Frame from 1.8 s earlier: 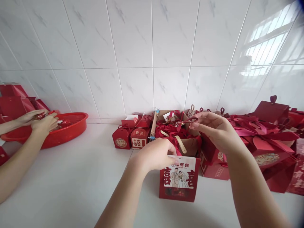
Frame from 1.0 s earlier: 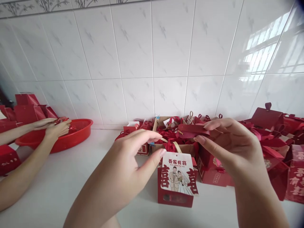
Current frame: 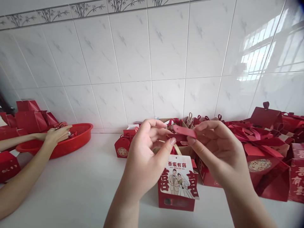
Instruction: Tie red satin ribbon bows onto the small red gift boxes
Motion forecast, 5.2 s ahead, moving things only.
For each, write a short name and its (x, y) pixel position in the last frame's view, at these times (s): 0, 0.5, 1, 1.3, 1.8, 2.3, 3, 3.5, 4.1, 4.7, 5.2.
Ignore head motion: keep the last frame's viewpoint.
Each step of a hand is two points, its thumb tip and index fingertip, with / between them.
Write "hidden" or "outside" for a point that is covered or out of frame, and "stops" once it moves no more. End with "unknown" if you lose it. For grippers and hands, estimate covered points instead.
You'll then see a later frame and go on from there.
dark red strap handle with gold pin: (183, 133) (201, 157) (199, 189) (194, 175) (190, 165) (195, 172) (184, 140) (179, 125) (181, 125) (181, 124) (193, 142)
left hand: (174, 138)/(167, 131) (178, 146)/(179, 146) (191, 160)/(196, 166) (191, 160)/(193, 155) (190, 157)/(190, 164) (197, 166)/(197, 174) (191, 152)/(193, 153) (185, 140)/(195, 137) (189, 144)/(198, 140) (190, 143)/(198, 144) (190, 141)/(191, 145)
right hand: (192, 138)/(197, 132) (250, 118)/(219, 136) (195, 159)/(190, 152) (198, 160)/(199, 154) (194, 167)/(196, 173) (205, 175)/(196, 184) (197, 153)/(191, 164) (189, 145)/(190, 150) (194, 143)/(195, 153) (192, 146)/(191, 151) (199, 149)/(192, 135)

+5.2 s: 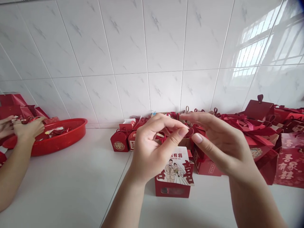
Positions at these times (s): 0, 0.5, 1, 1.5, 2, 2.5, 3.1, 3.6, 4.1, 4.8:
red gift box with wedding couple card: (173, 173) (173, 173) (174, 174) (175, 174) (174, 176) (174, 176) (176, 178) (176, 179) (182, 184) (185, 189)
dark red strap handle with gold pin: (188, 132) (218, 133) (206, 146) (197, 154) (191, 160) hidden hidden hidden (214, 168) (202, 180)
left hand: (186, 130)/(187, 134) (151, 145)/(158, 129) (162, 176)/(164, 150) (165, 163)/(163, 153) (165, 161)/(163, 149) (158, 162)/(164, 153) (172, 162)/(166, 153) (174, 162)/(167, 159) (179, 169)/(172, 166) (182, 176)/(178, 175)
right hand: (194, 138)/(188, 124) (219, 133)/(216, 126) (203, 159)/(197, 152) (193, 162)/(190, 147) (196, 162)/(188, 157) (192, 162)/(187, 157) (191, 163)/(186, 155) (192, 162)/(188, 156) (209, 166)/(215, 170) (195, 176)/(190, 178)

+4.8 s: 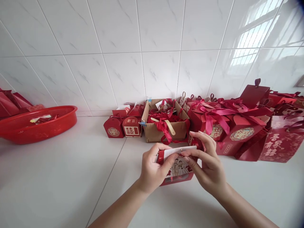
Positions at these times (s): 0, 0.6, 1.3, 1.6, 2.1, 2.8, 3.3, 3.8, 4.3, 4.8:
red gift box with wedding couple card: (177, 167) (179, 169) (183, 199) (186, 204) (188, 203) (184, 198) (184, 199) (184, 198) (183, 197) (181, 181)
dark red strap handle with gold pin: (194, 157) (194, 159) (194, 168) (196, 174) (179, 163) (193, 163) (195, 162) (197, 164) (198, 164) (203, 172)
left hand: (175, 155)/(171, 154) (178, 161)/(175, 157) (161, 161)/(177, 170) (184, 164)/(181, 157) (166, 150)/(169, 147) (177, 172)/(190, 174) (181, 174)/(191, 177) (180, 174)/(192, 176) (188, 179)/(184, 172) (176, 171)/(194, 172)
right hand: (188, 154)/(182, 156) (188, 157)/(190, 153) (187, 177)/(191, 139) (196, 206)/(185, 142) (187, 205)/(181, 147) (191, 182)/(190, 142) (192, 184)/(190, 154) (195, 188)/(193, 160) (194, 185)/(189, 159) (192, 179)/(194, 169)

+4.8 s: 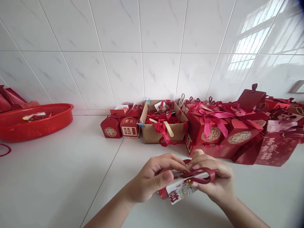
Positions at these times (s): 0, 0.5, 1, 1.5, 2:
red gift box with wedding couple card: (180, 185) (182, 183) (182, 171) (183, 168) (176, 156)
dark red strap handle with gold pin: (202, 175) (203, 183) (202, 199) (202, 202) (195, 177)
left hand: (175, 175)/(193, 176) (186, 187)/(190, 173) (185, 185)/(191, 178) (189, 187)/(192, 181) (177, 169)/(186, 170)
right hand: (191, 183)/(192, 173) (192, 181)/(192, 174) (195, 184)/(193, 185) (198, 186)/(194, 189) (183, 175)/(180, 164)

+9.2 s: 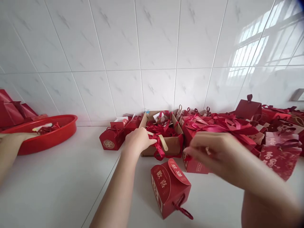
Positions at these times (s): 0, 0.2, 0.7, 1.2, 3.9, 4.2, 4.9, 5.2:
small red gift box with cord handle: (170, 187) (170, 187) (169, 188) (166, 187) (171, 188) (170, 188) (159, 190) (159, 190)
red satin ribbon: (155, 139) (153, 138) (136, 125) (162, 135) hidden (242, 196) (192, 176) (191, 176)
left hand: (155, 141)/(148, 145) (148, 140)/(145, 145) (137, 113)/(139, 120) (162, 135)/(159, 149) (170, 166)/(156, 165) (176, 182)/(164, 170) (160, 179)/(160, 175) (160, 177)/(160, 177)

